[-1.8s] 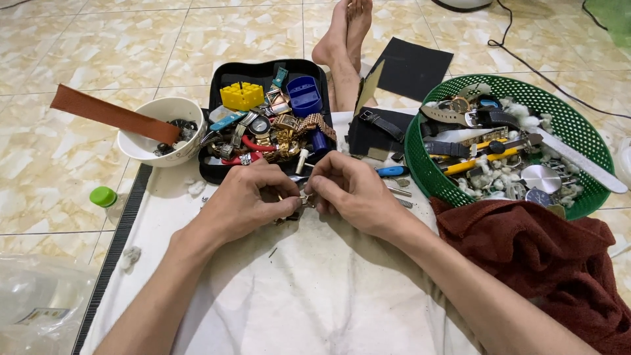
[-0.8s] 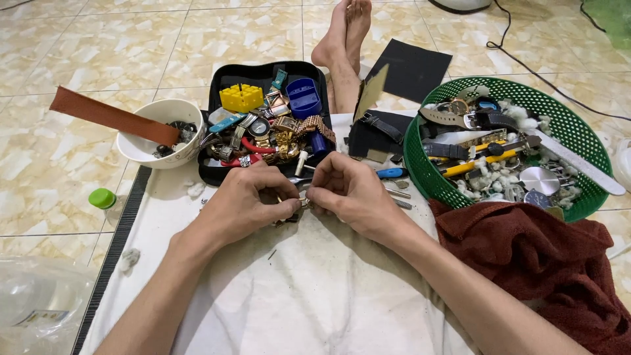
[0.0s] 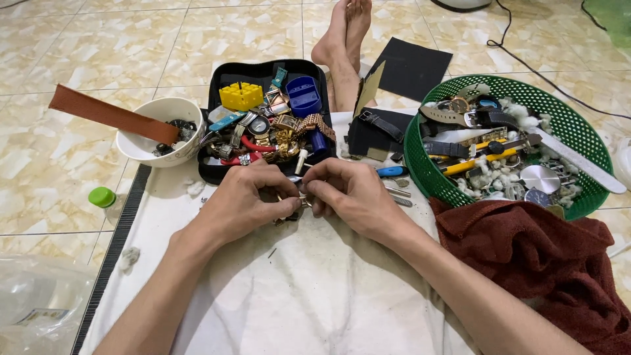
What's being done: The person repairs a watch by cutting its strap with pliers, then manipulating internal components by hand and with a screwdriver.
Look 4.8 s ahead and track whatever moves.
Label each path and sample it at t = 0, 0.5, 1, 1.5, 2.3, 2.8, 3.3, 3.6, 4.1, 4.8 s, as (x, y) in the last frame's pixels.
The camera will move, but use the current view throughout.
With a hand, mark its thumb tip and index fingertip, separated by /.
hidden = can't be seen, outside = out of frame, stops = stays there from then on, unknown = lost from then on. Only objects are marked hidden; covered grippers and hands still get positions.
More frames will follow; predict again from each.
right hand: (313, 186)/(301, 182) (310, 188)/(301, 185) (307, 191)/(302, 189) (308, 190)/(302, 191) (307, 192)/(302, 191) (308, 192)/(301, 190) (309, 190)/(300, 190) (307, 190)/(302, 190) (312, 181)/(302, 178) (317, 202)/(316, 193)

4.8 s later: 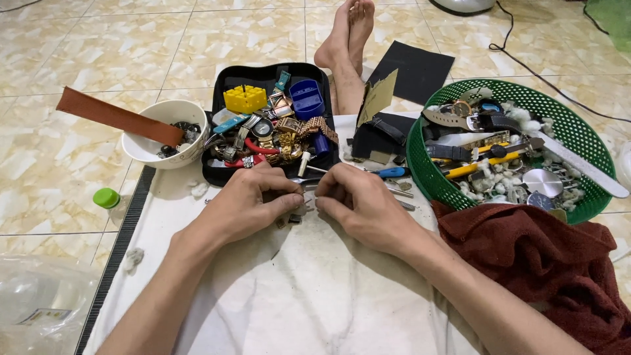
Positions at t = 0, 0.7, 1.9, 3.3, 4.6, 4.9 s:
left hand: (300, 197)/(306, 198) (306, 199)/(309, 198) (304, 201)/(308, 197) (313, 201)/(307, 206) (315, 201)/(307, 202) (315, 197)/(310, 199)
right hand: (320, 204)/(319, 195) (322, 198)/(314, 191) (323, 197)/(326, 187) (318, 194)/(313, 192) (319, 195)/(310, 189) (323, 197)/(311, 185)

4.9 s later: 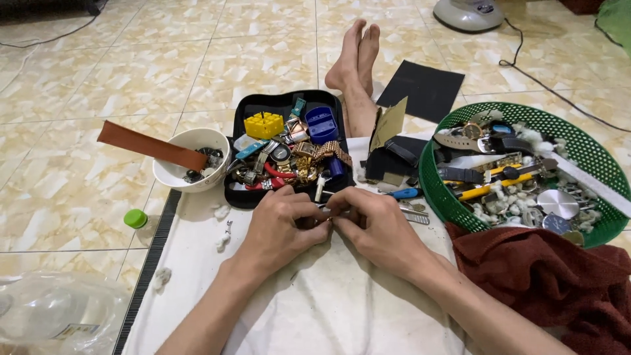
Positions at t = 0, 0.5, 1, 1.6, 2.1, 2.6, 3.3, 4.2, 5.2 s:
small watchmaker's hammer: (326, 192) (326, 192) (338, 201) (357, 209) (368, 208) (356, 217) (357, 224) (350, 230) (354, 229)
right hand: (339, 221)/(328, 210) (361, 206)/(358, 201) (359, 206)/(353, 202) (365, 215)/(364, 212) (386, 209)/(375, 204) (379, 213)/(367, 207) (392, 212)/(378, 208) (397, 222)/(391, 211) (399, 221)/(391, 210)

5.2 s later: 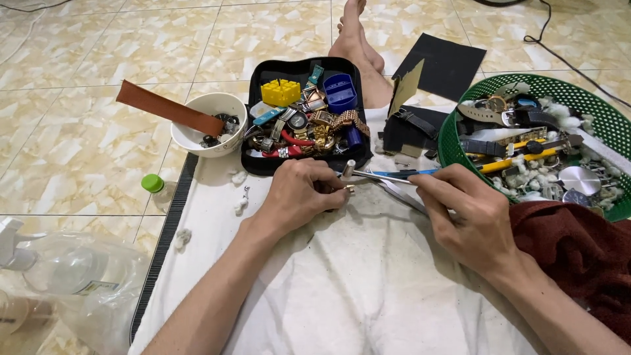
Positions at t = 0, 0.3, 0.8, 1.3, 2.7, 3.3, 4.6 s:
small watchmaker's hammer: (392, 178) (392, 181) (393, 183) (393, 185) (392, 183) (390, 183) (398, 165)

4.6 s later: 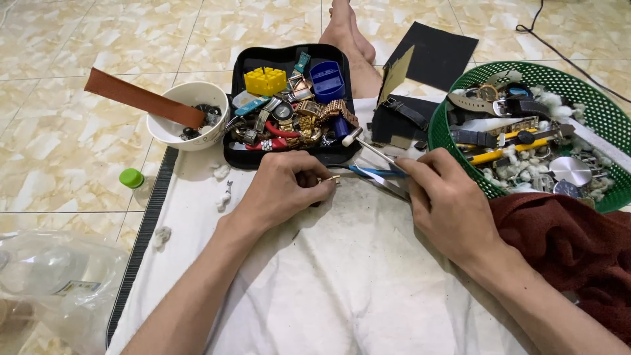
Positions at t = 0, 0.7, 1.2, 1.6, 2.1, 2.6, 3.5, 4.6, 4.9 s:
small watchmaker's hammer: (385, 157) (368, 146) stops
left hand: (329, 184)/(329, 185) (325, 167)/(333, 175) (323, 161)/(334, 168) (324, 164)/(335, 163) (332, 181)/(336, 168) (335, 197)/(336, 173) (328, 192)/(336, 172) (327, 187)/(327, 172) (330, 186)/(330, 173)
right hand: (411, 180)/(401, 158) (338, 187)/(330, 165) (343, 179)/(331, 158) (344, 181)/(334, 158) (344, 181)/(335, 160) (345, 180)/(334, 159) (349, 171)/(341, 168) (357, 173)/(348, 163) (353, 180)/(346, 168)

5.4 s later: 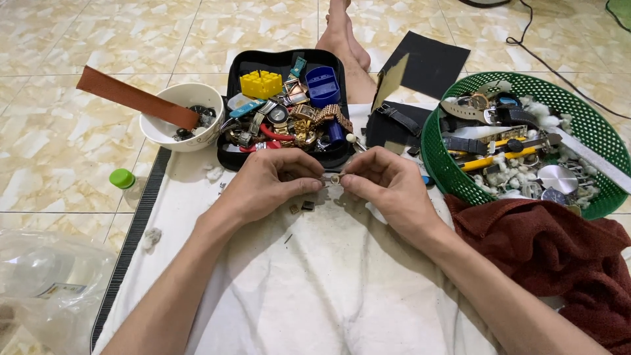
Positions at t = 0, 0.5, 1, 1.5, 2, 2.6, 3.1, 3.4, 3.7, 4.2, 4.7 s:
gold metal link watch: (332, 180) (331, 184) (330, 184) (329, 185) (329, 185) (330, 186) (333, 186) (332, 188) (331, 185) (322, 175) (317, 173)
left hand: (323, 188)/(328, 173) (325, 192)/(317, 170) (325, 193)/(319, 173) (324, 197)/(321, 177) (325, 197)/(322, 179) (327, 196)/(328, 179) (331, 196)/(333, 185) (329, 194)/(330, 183) (328, 194)/(331, 180) (321, 189)/(326, 170) (315, 184)/(320, 168)
right hand: (344, 182)/(346, 169) (343, 184)/(344, 174) (340, 184)/(341, 175) (340, 185)/(341, 175) (340, 185)/(341, 175) (341, 186)/(342, 176) (337, 192)/(333, 171) (341, 189)/(337, 167) (341, 189)/(336, 169) (338, 186)/(335, 167) (296, 215)/(293, 207)

